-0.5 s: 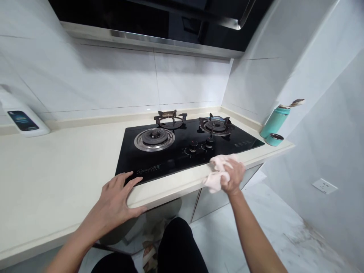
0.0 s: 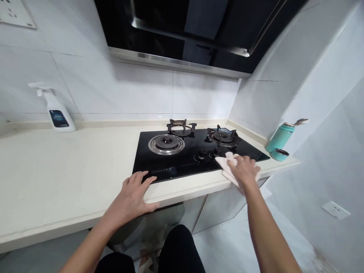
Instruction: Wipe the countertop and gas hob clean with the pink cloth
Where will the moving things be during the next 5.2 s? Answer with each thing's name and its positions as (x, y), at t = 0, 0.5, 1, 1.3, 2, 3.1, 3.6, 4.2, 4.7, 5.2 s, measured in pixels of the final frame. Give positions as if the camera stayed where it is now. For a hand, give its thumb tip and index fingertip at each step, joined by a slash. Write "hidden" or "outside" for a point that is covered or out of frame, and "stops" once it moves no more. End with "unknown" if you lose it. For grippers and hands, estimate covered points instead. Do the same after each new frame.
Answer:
pink cloth: (232, 169) (226, 168) (232, 157) (230, 161) (181, 181) hidden hidden (192, 145) (163, 160) (140, 149)
left hand: (155, 201)/(155, 178) (154, 204)/(155, 179) (157, 205)/(156, 180) (157, 205)/(156, 180) (157, 206)/(156, 180) (153, 212)/(155, 181) (154, 208)/(156, 181) (158, 210)/(156, 181) (160, 210)/(156, 181) (163, 214)/(157, 183)
right hand: (230, 160)/(234, 159) (222, 158)/(220, 158) (230, 150)/(229, 149) (226, 152)/(224, 150) (178, 173)/(174, 169) unknown

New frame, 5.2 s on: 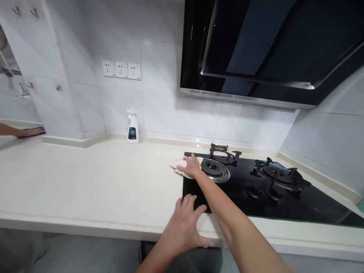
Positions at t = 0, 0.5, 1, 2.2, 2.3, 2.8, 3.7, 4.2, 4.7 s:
pink cloth: (187, 167) (195, 180) (224, 174) (233, 203) (252, 207) (209, 209) (252, 215) (199, 230) (214, 240)
left hand: (213, 251)/(205, 208) (211, 249)/(205, 207) (210, 251)/(205, 207) (209, 229)/(202, 199) (210, 233)/(202, 203) (201, 237)/(197, 195) (203, 226)/(198, 197) (191, 221)/(193, 206) (239, 256)/(228, 234)
right hand: (177, 167)/(183, 159) (192, 184)/(192, 172) (223, 170)/(227, 171) (234, 214)/(231, 201) (251, 213)/(249, 202) (199, 219)/(204, 199) (250, 219)/(252, 211) (204, 229)/(205, 204) (237, 205)/(233, 204)

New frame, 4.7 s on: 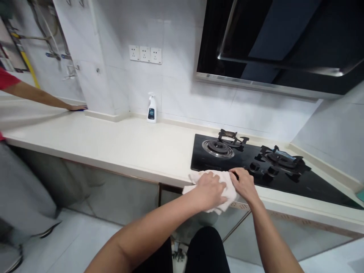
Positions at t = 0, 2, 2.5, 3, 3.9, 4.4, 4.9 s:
pink cloth: (212, 190) (108, 163) (143, 152) (169, 172) (177, 145) (118, 141) (163, 141)
left hand: (229, 199)/(223, 188) (114, 153)/(115, 150) (153, 148)/(147, 143) (156, 158)/(156, 150) (131, 158)/(129, 151) (127, 154)/(120, 143) (128, 155)/(125, 150)

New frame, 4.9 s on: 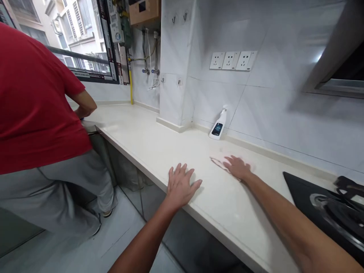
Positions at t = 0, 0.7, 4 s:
pink cloth: (233, 166) (218, 204) (149, 171)
left hand: (198, 181)/(193, 170) (197, 179)/(195, 174) (150, 164)/(146, 159)
right hand: (224, 161)/(225, 158) (213, 218)/(208, 200) (271, 261)/(263, 236)

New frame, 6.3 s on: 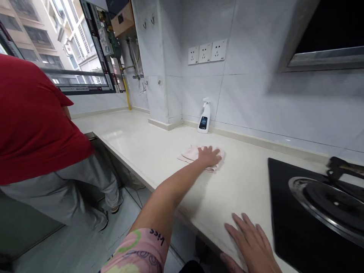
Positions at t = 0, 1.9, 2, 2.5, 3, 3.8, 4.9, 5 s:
pink cloth: (202, 158) (254, 169) (254, 175) (252, 244) (225, 184) (271, 178) (314, 259) (343, 265)
left hand: (221, 158)/(220, 152) (280, 170)/(263, 159) (284, 180)/(265, 166) outside/(273, 227) (236, 180)/(235, 173) (298, 184)/(285, 172) (223, 201)/(221, 192) (225, 205)/(223, 193)
right hand: (226, 254)/(224, 227) outside outside outside outside outside (281, 239)/(273, 216) (309, 239)/(299, 217)

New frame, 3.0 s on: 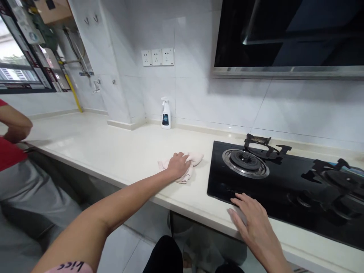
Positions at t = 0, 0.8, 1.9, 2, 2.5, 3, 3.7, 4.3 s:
pink cloth: (182, 167) (214, 156) (227, 193) (240, 191) (241, 198) (222, 206) (333, 247) (219, 209)
left hand: (188, 161)/(189, 157) (226, 155)/(221, 150) (178, 178)/(179, 172) (180, 180)/(180, 173) (182, 180)/(181, 173) (179, 178)/(179, 170) stops
right hand: (230, 213)/(231, 202) (235, 206)/(234, 197) (211, 188)/(210, 178) (226, 183)/(225, 174) (221, 190)/(224, 181) (204, 210)/(208, 198) (307, 229)/(307, 222) (211, 225)/(206, 207)

